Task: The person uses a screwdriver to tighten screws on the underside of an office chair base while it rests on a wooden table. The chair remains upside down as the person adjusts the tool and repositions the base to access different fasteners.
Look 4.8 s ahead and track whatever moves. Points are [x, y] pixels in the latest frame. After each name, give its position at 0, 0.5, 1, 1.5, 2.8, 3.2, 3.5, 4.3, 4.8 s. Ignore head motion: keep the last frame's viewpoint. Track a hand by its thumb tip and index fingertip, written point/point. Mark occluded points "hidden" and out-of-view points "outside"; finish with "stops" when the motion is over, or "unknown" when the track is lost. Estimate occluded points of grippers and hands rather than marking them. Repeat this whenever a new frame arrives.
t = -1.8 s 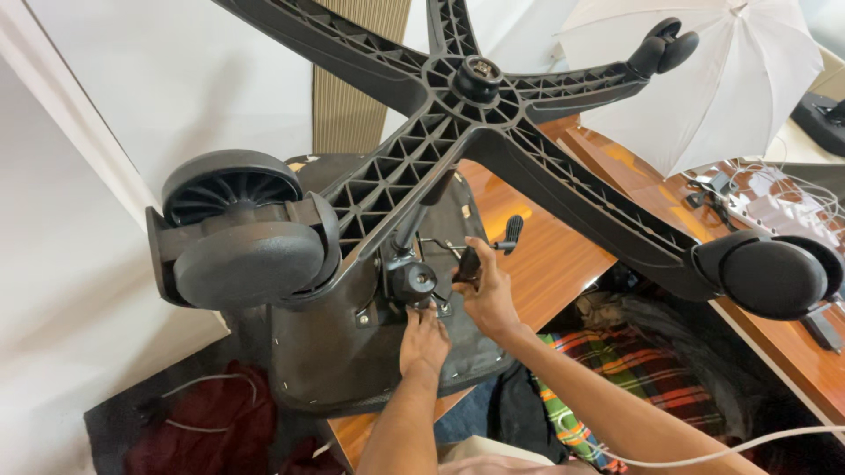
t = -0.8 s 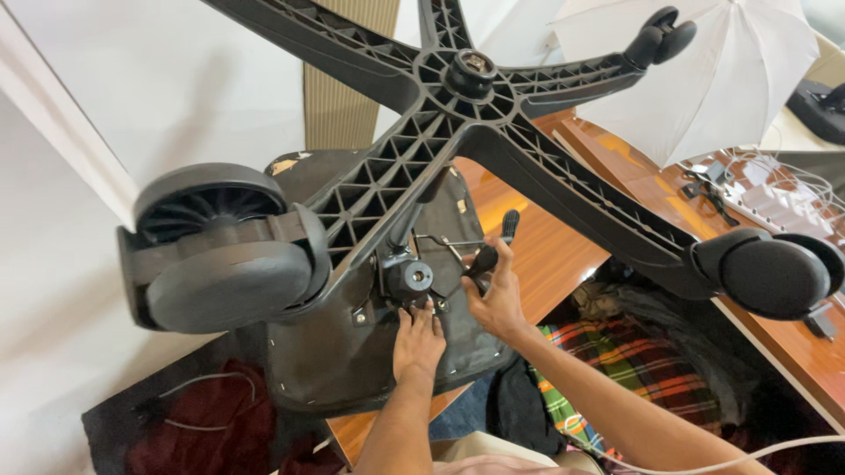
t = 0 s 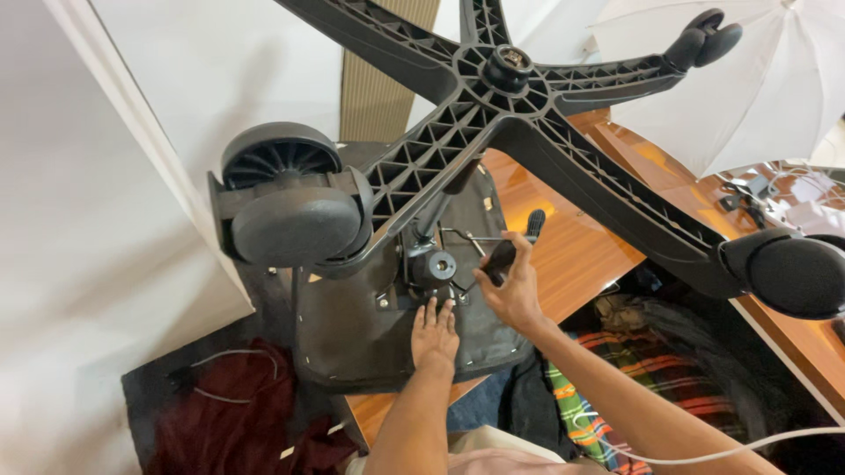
black-handled screwdriver: [495, 263] [501, 253] [510, 253] [507, 261] [507, 256] [505, 262] [504, 264] [509, 266] [507, 258]
left hand: [448, 328]/[451, 311] [445, 333]/[449, 315] [444, 335]/[451, 314] [442, 342]/[447, 309] [467, 390]/[459, 316] [465, 396]/[458, 324] [464, 398]/[457, 329] [469, 351]/[464, 300] [462, 361]/[465, 304]
right hand: [476, 271]/[506, 231] [479, 262]/[513, 222] [487, 270]/[525, 229] [493, 273]/[521, 235] [498, 266]/[518, 230] [494, 270]/[518, 239] [492, 274]/[516, 240] [498, 277]/[523, 244] [502, 271]/[524, 234]

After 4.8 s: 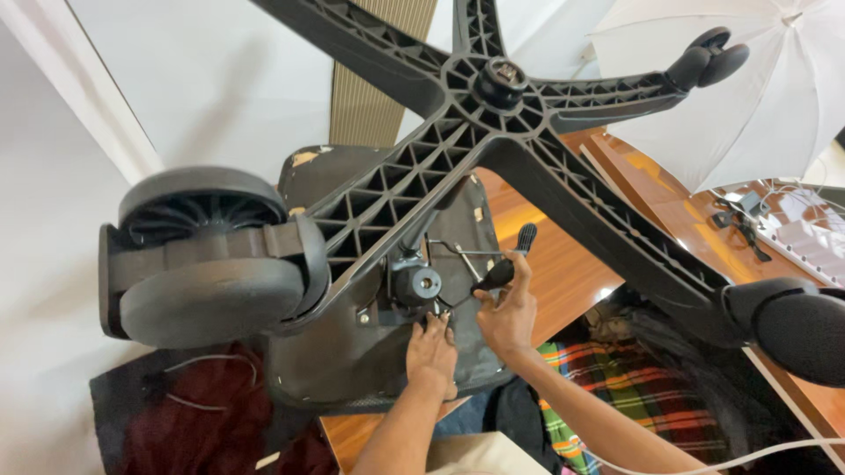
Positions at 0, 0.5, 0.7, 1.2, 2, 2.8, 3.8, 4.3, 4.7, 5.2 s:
black-handled screwdriver: [491, 280] [483, 282] [489, 279] [488, 281] [487, 270] [472, 274] [476, 274] [477, 271] [481, 272] [494, 272]
left hand: [442, 388]/[447, 324] [441, 348]/[449, 322] [444, 350]/[450, 324] [442, 350]/[448, 325] [442, 353]/[447, 326] [445, 347]/[446, 326] [449, 348]/[449, 346] [451, 344]/[449, 337] [458, 339]/[451, 331] [445, 345]/[447, 336]
right hand: [486, 293]/[510, 255] [471, 292]/[495, 260] [478, 289]/[502, 253] [479, 292]/[503, 256] [467, 283]/[503, 243] [463, 289]/[475, 245] [465, 292]/[484, 249] [467, 288]/[491, 243] [465, 286]/[491, 241] [474, 285]/[508, 243]

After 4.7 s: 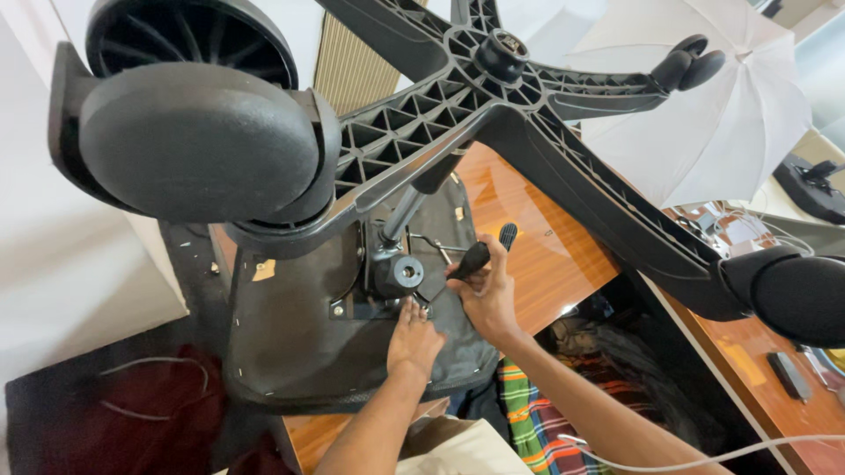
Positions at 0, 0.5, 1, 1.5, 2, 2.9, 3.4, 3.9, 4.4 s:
black-handled screwdriver: [466, 265] [479, 266] [469, 264] [470, 268] [470, 263] [478, 262] [479, 266] [489, 275] [489, 266]
left hand: [436, 338]/[428, 329] [422, 343]/[424, 334] [432, 341]/[426, 336] [427, 344]/[426, 341] [419, 355]/[424, 335] [420, 344]/[423, 335] stops
right hand: [448, 280]/[479, 234] [458, 280]/[496, 237] [449, 279]/[479, 231] [449, 278]/[479, 237] [451, 277]/[481, 233] [460, 277]/[489, 237] [461, 269]/[488, 263] [491, 288]/[488, 265] [470, 268]/[486, 256]

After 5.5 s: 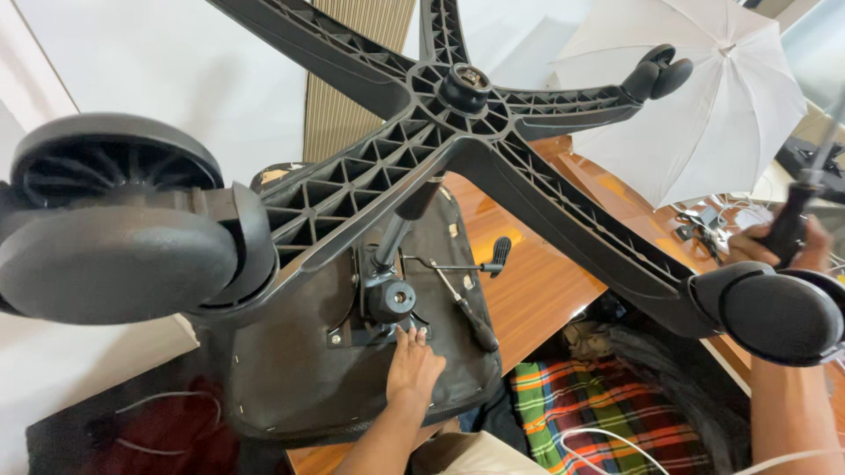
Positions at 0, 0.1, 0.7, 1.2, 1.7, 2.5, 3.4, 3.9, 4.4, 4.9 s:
black-handled screwdriver: [796, 211] [807, 226] hidden hidden hidden [480, 319] [459, 309] [465, 302] [457, 295] [455, 305]
left hand: [419, 368]/[422, 362] [419, 368]/[422, 361] [414, 376]/[419, 368] [414, 381]/[419, 368] [415, 371]/[419, 362] [414, 368]/[419, 360] [423, 370]/[427, 357] [418, 363]/[420, 345] [420, 377]/[422, 338] [420, 376]/[422, 336]
right hand: [695, 250]/[683, 251] [699, 254]/[688, 257] [686, 266]/[676, 267] [680, 275]/[671, 276] [650, 279]/[642, 280] [491, 320]/[494, 311] [450, 315]/[459, 289] [455, 307]/[469, 278] [449, 305]/[464, 268] [453, 318]/[460, 277]

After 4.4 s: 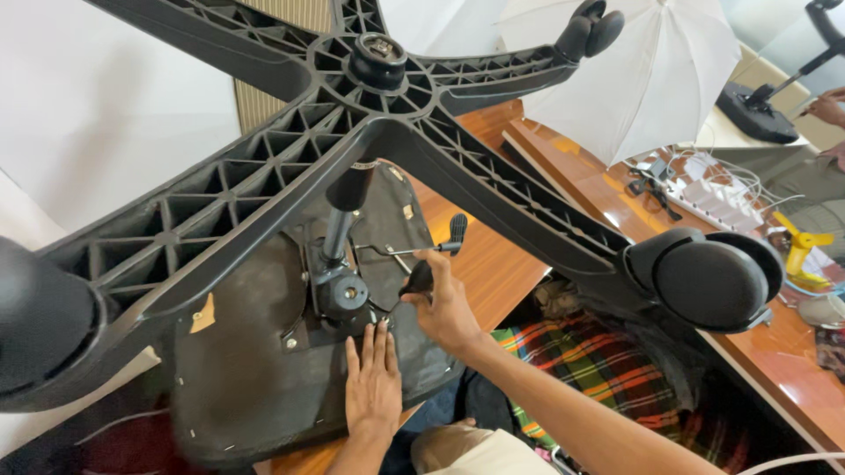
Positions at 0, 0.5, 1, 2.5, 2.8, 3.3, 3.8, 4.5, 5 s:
black-handled screwdriver: [415, 284] [413, 294] [396, 298] [405, 292] [403, 283] [401, 280] [398, 283] [407, 280] [411, 276]
left hand: [387, 371]/[387, 331] [388, 369]/[388, 328] [391, 354]/[390, 334] [397, 379]/[389, 325] [399, 383]/[390, 334] [397, 384]/[390, 337] [397, 384]/[387, 327] [392, 383]/[390, 341] [389, 352]/[386, 335]
right hand: [409, 295]/[419, 255] [413, 307]/[416, 265] [394, 309]/[388, 274] [406, 308]/[409, 264] [404, 300]/[402, 253] [382, 304]/[405, 248] [381, 307]/[395, 255] [405, 299]/[407, 251] [388, 298]/[415, 244]

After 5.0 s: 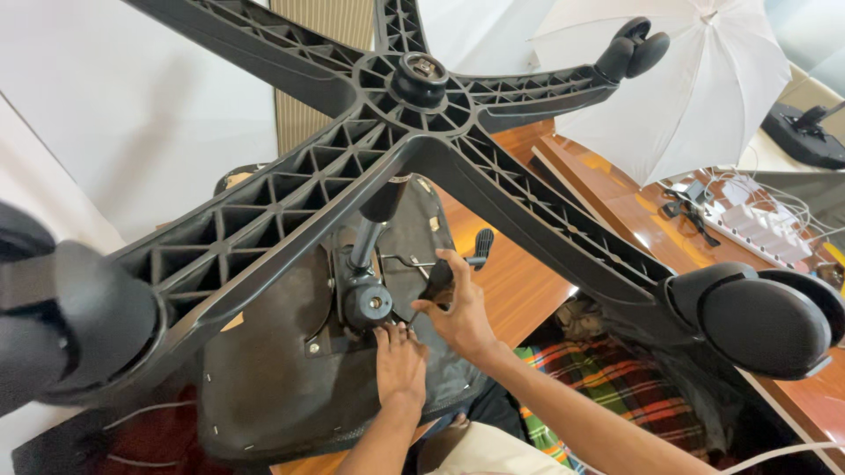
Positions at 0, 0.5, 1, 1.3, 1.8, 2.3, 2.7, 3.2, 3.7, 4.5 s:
black-handled screwdriver: [436, 282] [427, 286] [428, 282] [437, 279] [436, 284] [430, 283] [417, 285] [432, 285] [425, 287] [425, 276]
right hand: [413, 303]/[442, 251] [414, 303]/[426, 255] [416, 302]/[430, 251] [425, 300]/[443, 249] [428, 301]/[435, 253] [412, 302]/[428, 248] [416, 306]/[411, 255] [421, 299]/[437, 249] [415, 303]/[424, 257] [426, 295]/[424, 246]

